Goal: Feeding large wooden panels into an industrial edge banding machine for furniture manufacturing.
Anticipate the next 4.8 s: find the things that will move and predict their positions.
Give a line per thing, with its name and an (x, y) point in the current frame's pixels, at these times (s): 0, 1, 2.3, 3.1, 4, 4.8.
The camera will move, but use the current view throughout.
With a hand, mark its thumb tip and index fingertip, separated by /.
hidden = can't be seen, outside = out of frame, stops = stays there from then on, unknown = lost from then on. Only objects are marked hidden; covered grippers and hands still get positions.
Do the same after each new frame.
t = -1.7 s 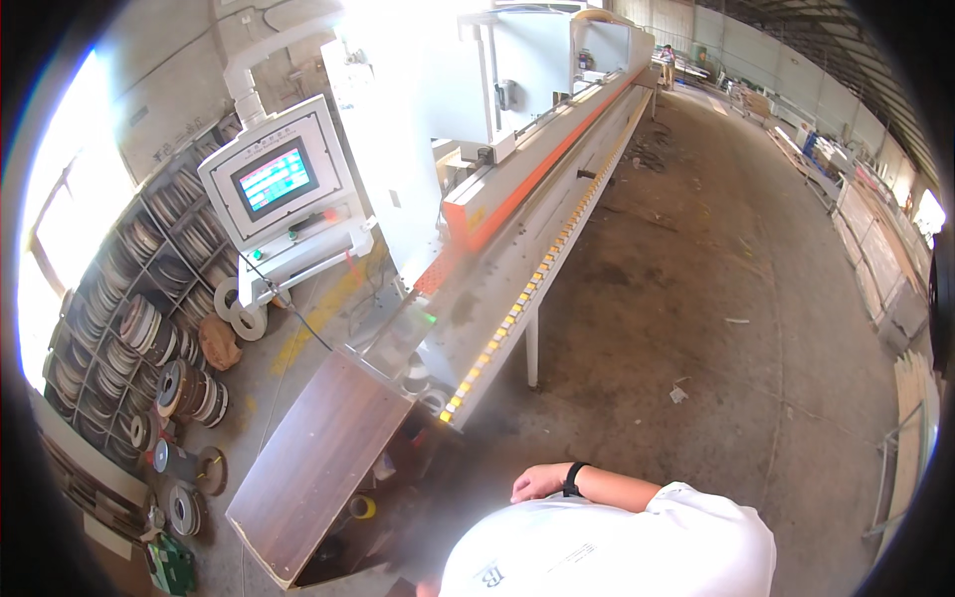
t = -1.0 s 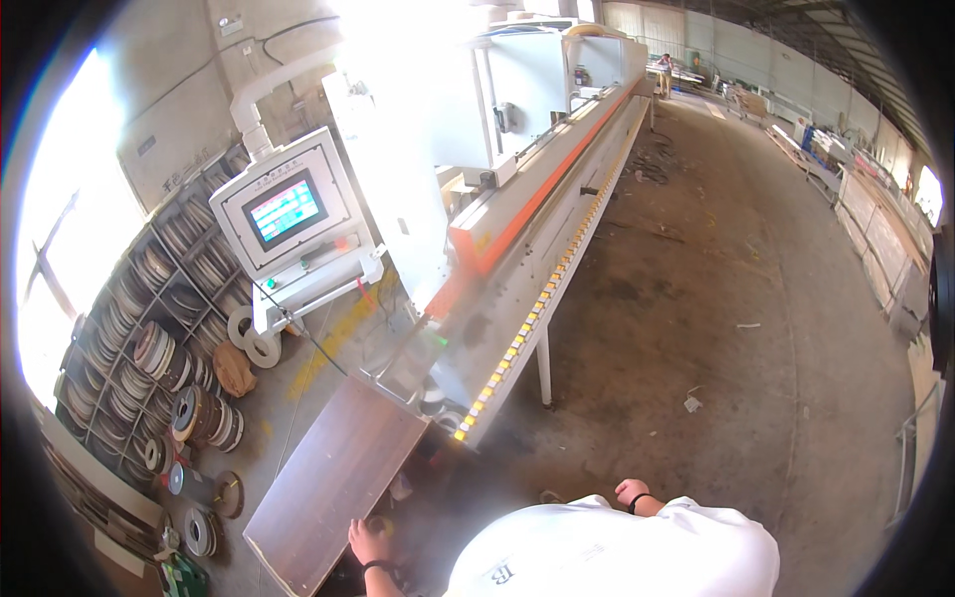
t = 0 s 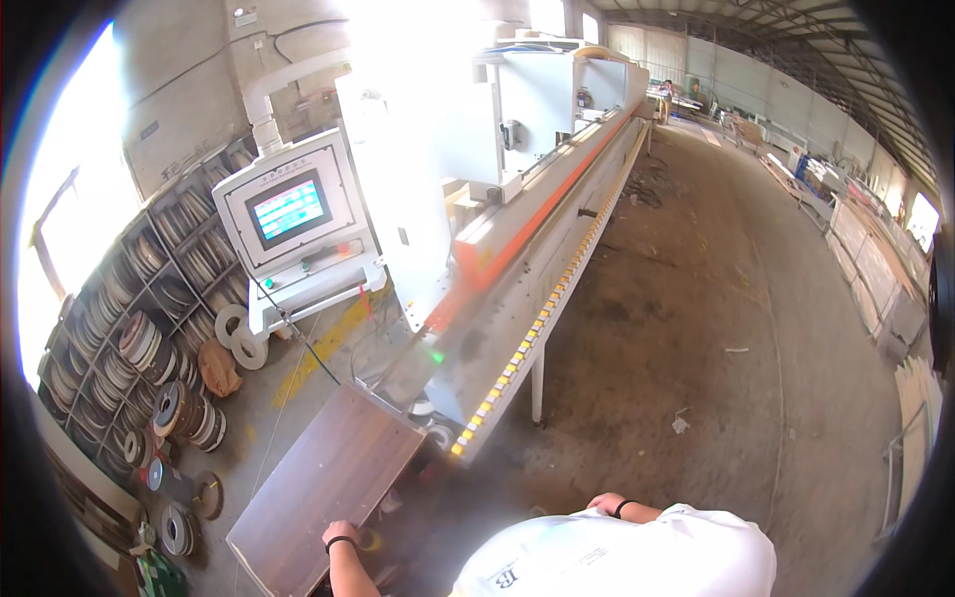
left hand: (358, 535)/(352, 527) (359, 535)/(351, 528) (365, 533)/(355, 528) (363, 530)/(355, 527) outside outside
right hand: (591, 506)/(586, 506) (590, 511)/(589, 507) (586, 511)/(584, 509) (589, 518)/(585, 518) (550, 483)/(557, 481) (451, 576)/(455, 574)

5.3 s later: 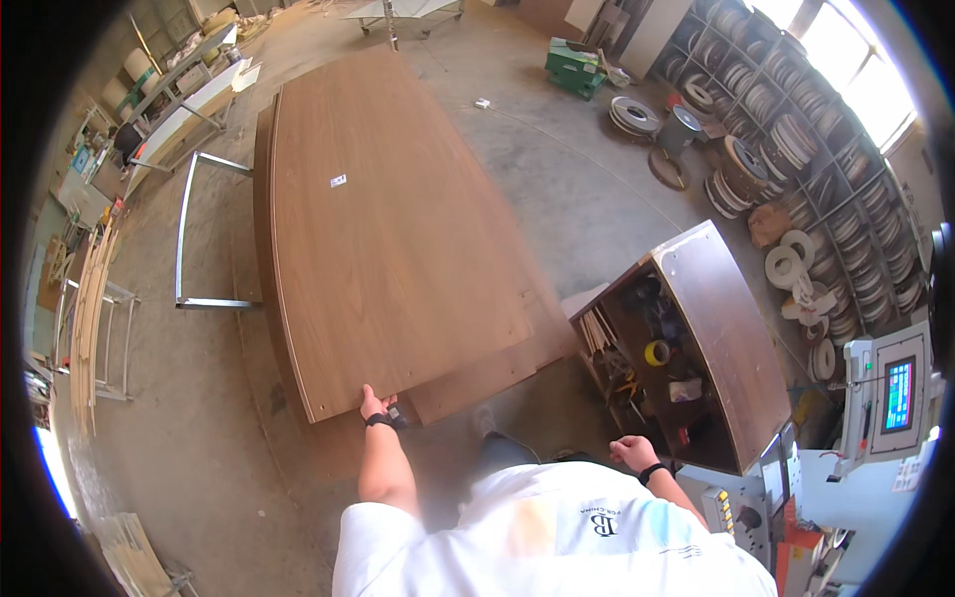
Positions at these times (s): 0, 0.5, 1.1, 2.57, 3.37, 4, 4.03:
large brown wood-grain panel with white label: (385, 201) (405, 214) (421, 223) (586, 263) (619, 342) (666, 415) (668, 410)
left hand: (363, 377)/(377, 381) (431, 408)/(441, 410) (374, 417)/(381, 434) (447, 290)/(456, 300) (428, 333)/(436, 351) (514, 371)/(517, 386) (517, 370)/(520, 384)
right hand: (615, 441)/(614, 446) (576, 399)/(574, 403) (541, 368)/(535, 376) (694, 462)/(684, 463) (686, 554)/(670, 561) outside outside

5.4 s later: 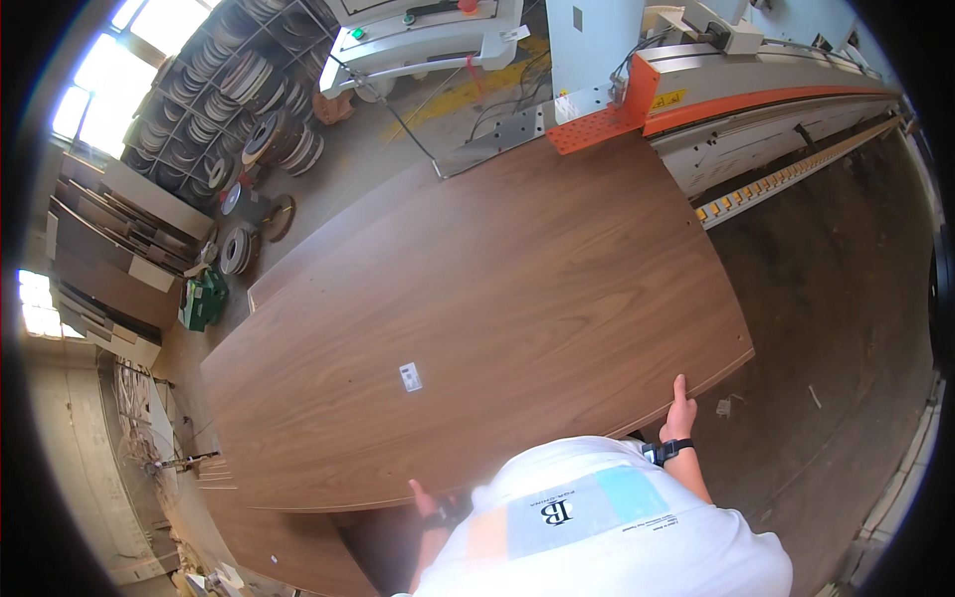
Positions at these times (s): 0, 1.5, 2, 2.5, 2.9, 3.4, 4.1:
large brown wood-grain panel with white label: (455, 321) (455, 325) (452, 340) (516, 318) (608, 285) (645, 249) (686, 263)
left hand: (411, 474)/(432, 464) (379, 483)/(395, 477) (329, 487)/(345, 482) (351, 471)/(361, 473) (389, 457)/(392, 460) (417, 444)/(423, 443) (410, 458)/(412, 457)
right hand: (684, 373)/(674, 376) (640, 384)/(627, 386) (537, 436)/(535, 445) (533, 437)/(534, 451) (579, 418)/(576, 433) (580, 412)/(586, 415) (518, 440)/(524, 453)

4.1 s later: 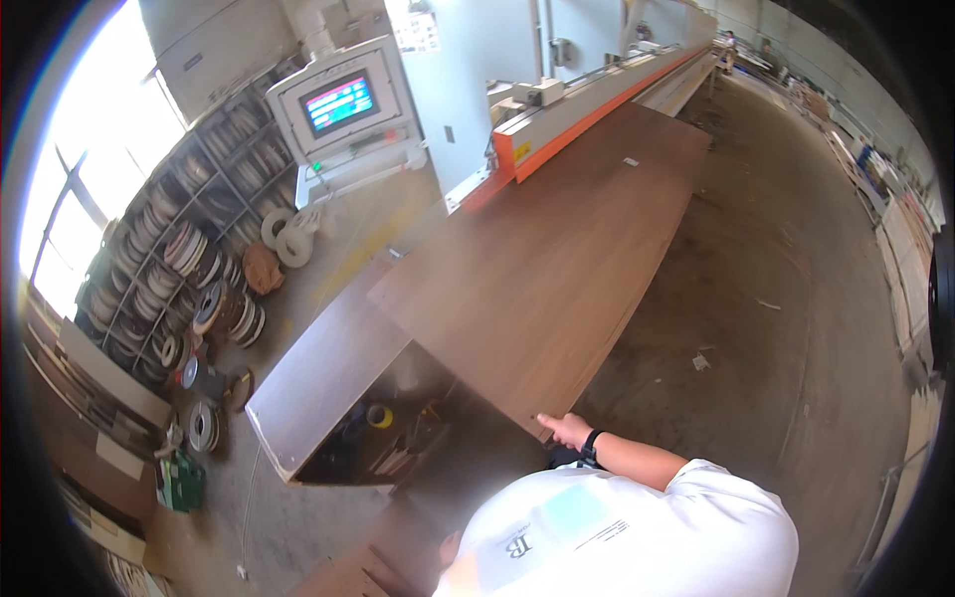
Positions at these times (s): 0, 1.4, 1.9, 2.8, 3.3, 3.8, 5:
large brown wood-grain panel with white label: (575, 224) (617, 165) (617, 165) (617, 165) hidden hidden hidden
left hand: (457, 528)/(458, 532) (482, 499)/(480, 502) (483, 490)/(481, 492) (545, 558)/(549, 554) outside outside outside
right hand: (542, 415)/(555, 432) (616, 396)/(613, 404) (613, 395)/(615, 403) (520, 401)/(531, 400) (468, 472)/(474, 468) (461, 498)/(466, 495) (401, 539)/(413, 546)

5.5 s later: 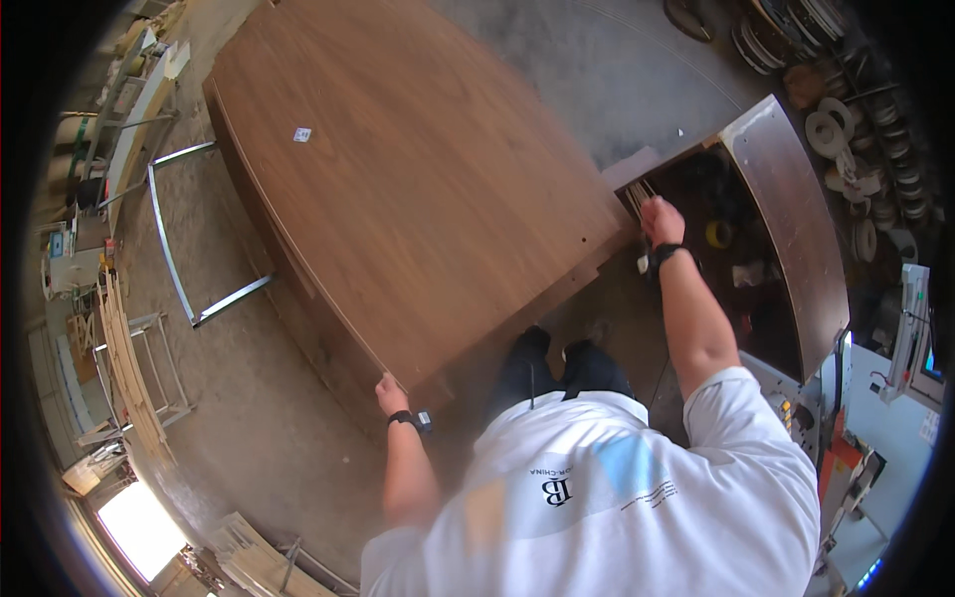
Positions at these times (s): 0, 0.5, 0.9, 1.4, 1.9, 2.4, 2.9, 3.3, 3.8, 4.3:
large brown wood-grain panel with white label: (395, 157) (361, 141) (412, 116) (517, 95) (601, 164) (614, 182) (629, 218) (694, 263) (701, 279) (701, 275)
left hand: (375, 374)/(377, 379) (372, 368)/(389, 368) (462, 365)/(484, 351) (645, 297)/(646, 302) (463, 229)/(480, 231) (441, 221)/(459, 234) (461, 234)/(477, 250) (594, 300)/(592, 306) (617, 328)/(623, 333) (597, 289)/(595, 295)
right hand: (650, 196)/(642, 198) (549, 250)/(553, 260) (623, 239)/(617, 243) (712, 303)/(700, 297) (784, 384)/(772, 385) (760, 410)/(745, 420) (724, 474)/(707, 479) (719, 515)/(710, 517) (698, 484)/(686, 471) (712, 484)/(698, 476)

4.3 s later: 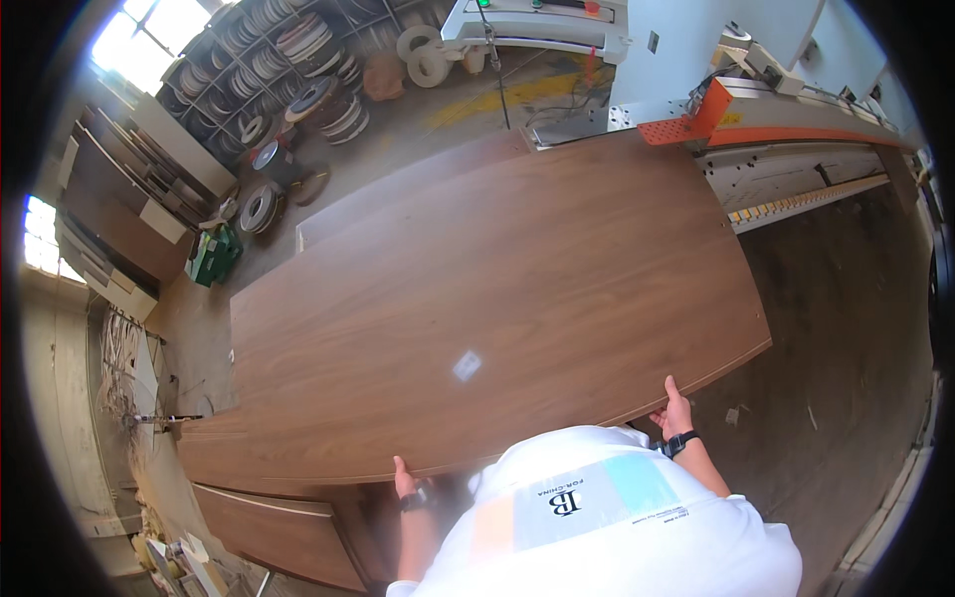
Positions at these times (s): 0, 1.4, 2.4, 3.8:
large brown wood-grain panel with white label: (485, 291) (545, 277) (584, 259) (774, 255)
left hand: (395, 453)/(410, 447) (464, 421)/(465, 419) (362, 280)/(348, 295) (556, 392)/(554, 399)
right hand: (671, 372)/(659, 382) (758, 326)/(744, 335) (693, 460)/(683, 469) (751, 338)/(740, 355)

